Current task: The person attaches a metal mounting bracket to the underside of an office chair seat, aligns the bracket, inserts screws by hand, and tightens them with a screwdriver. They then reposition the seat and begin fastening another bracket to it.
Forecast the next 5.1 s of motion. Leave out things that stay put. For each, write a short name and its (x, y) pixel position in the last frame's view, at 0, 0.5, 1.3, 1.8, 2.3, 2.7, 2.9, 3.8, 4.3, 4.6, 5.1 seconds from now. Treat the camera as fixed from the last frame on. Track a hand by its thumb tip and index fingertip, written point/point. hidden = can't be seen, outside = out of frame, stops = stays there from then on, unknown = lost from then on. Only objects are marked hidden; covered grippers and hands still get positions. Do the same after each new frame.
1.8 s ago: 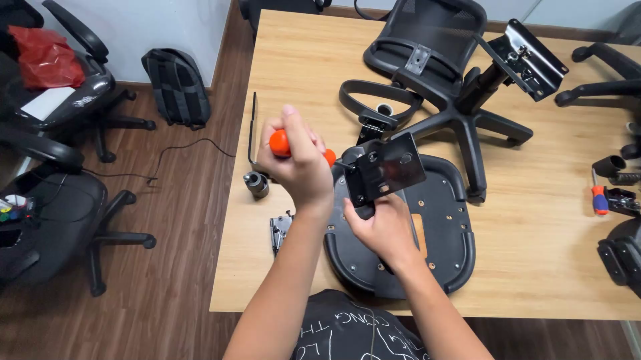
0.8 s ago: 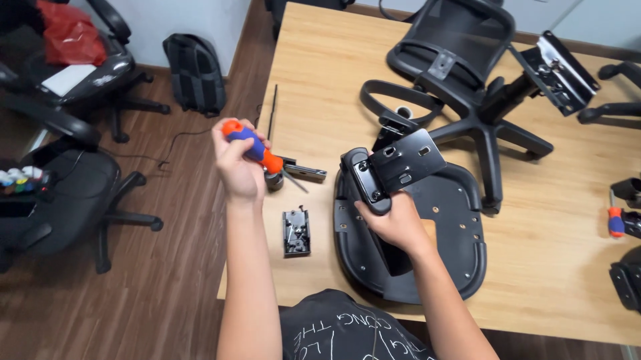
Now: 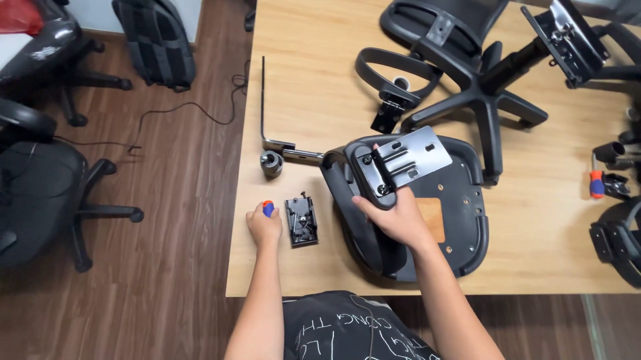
orange and blue screwdriver: (268, 213) (272, 220) (273, 233) stops
black armrest with metal bracket: (375, 178) (403, 185) (449, 182) (421, 188) (384, 188) (355, 186) (344, 187) (360, 180) (423, 160) (446, 124) (467, 115)
black chair seat: (415, 212) (415, 212) (415, 212) (415, 212) (415, 212) (415, 212) (413, 210) (426, 214) (445, 205) (440, 191) (421, 195)
left hand: (276, 210)/(262, 203) (279, 212)/(266, 208) (457, 173)/(457, 161) (416, 179)/(420, 181) (374, 172)/(386, 186) (342, 169)/(360, 178) (330, 172)/(348, 182) (360, 164)/(367, 174) (441, 172)/(426, 170) (458, 145)/(438, 137) (471, 142)/(455, 121)
right hand: (354, 200)/(372, 154) (407, 187)/(395, 175) (460, 191)/(435, 179) (507, 181)/(473, 168) (492, 151)/(462, 152) (403, 149)/(396, 139) (380, 155)/(366, 135) (413, 146)/(386, 132) (508, 139)/(480, 108) (533, 137)/(521, 96) (528, 150)/(524, 112)

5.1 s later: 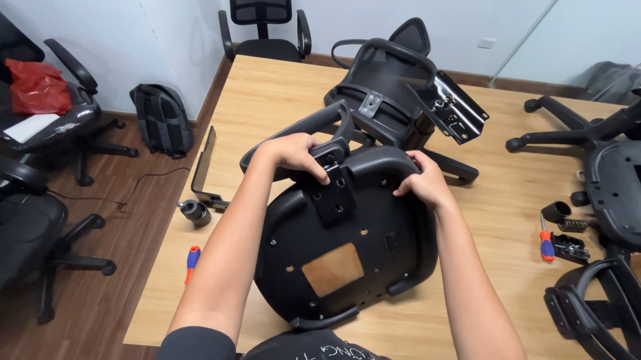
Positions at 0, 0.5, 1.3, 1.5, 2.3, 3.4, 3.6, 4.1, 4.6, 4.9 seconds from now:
black armrest with metal bracket: (324, 160) (334, 170) (325, 166) (328, 169) (333, 175) stops
black chair seat: (343, 240) (350, 258) (329, 261) (329, 262) (327, 270) (329, 267) stops
left hand: (324, 182)/(321, 166) (335, 191)/(335, 176) (323, 185)/(324, 174) (322, 186)/(323, 176) (325, 192)/(331, 183) (326, 210)/(303, 181) (325, 209)/(309, 178) (326, 205)/(309, 176) (325, 206)/(310, 176) (323, 207)/(303, 168)
right hand: (401, 192)/(397, 158) (375, 197)/(381, 170) (339, 201)/(353, 172) (340, 206)/(355, 186) (338, 220)/(369, 197) (344, 217)/(368, 194) (344, 217)/(370, 192) (344, 222)/(372, 191) (343, 223)/(373, 194) (342, 222)/(375, 167)

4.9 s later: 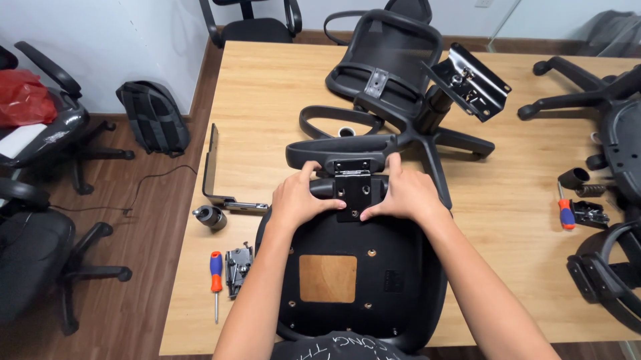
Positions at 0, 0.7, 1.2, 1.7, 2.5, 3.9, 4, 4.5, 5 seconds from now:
black armrest with metal bracket: (352, 168) (355, 169) (354, 168) (358, 175) (356, 186) (378, 173) (381, 171) (383, 180) (383, 192)
black chair seat: (349, 260) (348, 262) (351, 261) (351, 265) (357, 269) (338, 269) (337, 270) (308, 249) (312, 270)
left hand: (344, 208)/(319, 168) (344, 205)/(317, 181) (343, 205)/(317, 182) (347, 217)/(327, 188) (346, 217)/(318, 192) (345, 205)/(337, 197) (342, 205)/(333, 196) (263, 196)/(258, 203) (240, 248)/(239, 255)
right hand: (365, 221)/(394, 161) (365, 223)/(382, 150) (364, 219)/(381, 151) (366, 233)/(389, 156) (352, 196)/(357, 176) (378, 185)/(387, 171) (381, 181)/(386, 170) (384, 187)/(385, 181) (382, 195)/(380, 191)

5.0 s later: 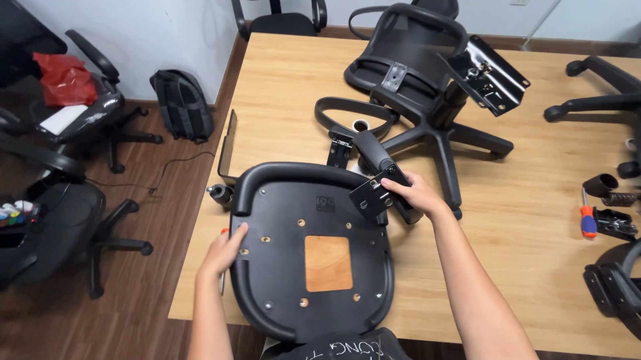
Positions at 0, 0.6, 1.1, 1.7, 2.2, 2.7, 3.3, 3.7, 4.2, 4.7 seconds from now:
black armrest with metal bracket: (386, 180) (390, 181) (406, 184) (417, 191) (430, 191) (413, 176) (370, 170) (375, 169) stops
black chair seat: (312, 252) (355, 275) (363, 270) (372, 269) (378, 268) (375, 262) (357, 262) (349, 257) stops
left hand: (245, 224)/(245, 232) (286, 290)/(295, 302) (307, 293)/(295, 312) (378, 200)/(372, 178) (362, 201)/(354, 198) (319, 213)/(321, 188) (292, 227)/(292, 196) (286, 223)/(290, 191) (284, 221)/(293, 187) (281, 223)/(283, 196)
right hand: (383, 182)/(383, 180) (390, 187)/(391, 180) (402, 191)/(405, 186) (416, 199)/(421, 194) (425, 198)/(429, 196) (408, 194)/(417, 177) (373, 198)/(374, 157) (376, 198)/(382, 151) (374, 200)/(394, 158) (370, 203)/(391, 157)

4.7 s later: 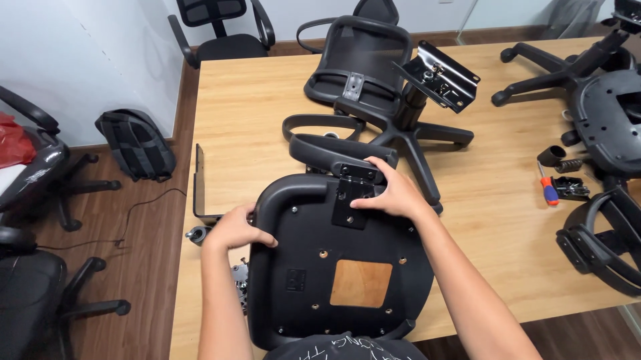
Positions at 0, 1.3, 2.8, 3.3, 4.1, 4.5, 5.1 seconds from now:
black armrest with metal bracket: (355, 174) (339, 171) (313, 172) (321, 165) (320, 167) (329, 168) (327, 169)
black chair seat: (343, 265) (338, 267) (321, 268) (323, 266) (317, 269) (326, 268) (338, 265)
small dark screw: hidden hidden hidden hidden hidden (221, 217) (290, 211)
left hand: (272, 245)/(268, 217) (340, 182)/(324, 159) (257, 229)/(246, 207) (211, 251)/(209, 246) (238, 249)/(236, 246) (222, 220)/(209, 208) (289, 213)/(278, 196)
right hand: (356, 207)/(367, 160) (345, 223)/(366, 198) (322, 224)/(351, 192) (323, 219)/(365, 188) (320, 218)/(363, 198) (333, 218)/(369, 201) (337, 217)/(368, 190)

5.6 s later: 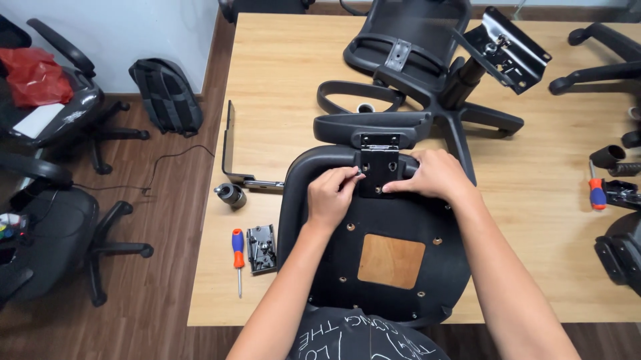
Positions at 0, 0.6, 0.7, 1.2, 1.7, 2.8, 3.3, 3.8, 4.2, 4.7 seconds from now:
left hand: (357, 174)/(354, 169) (370, 173)/(366, 167) (370, 170)/(366, 169) (367, 169)/(367, 168) (366, 167)/(371, 161) (368, 167)/(372, 154) (372, 165)/(370, 155) (372, 167)/(368, 156) (376, 171)/(367, 155) (366, 166)/(367, 153)

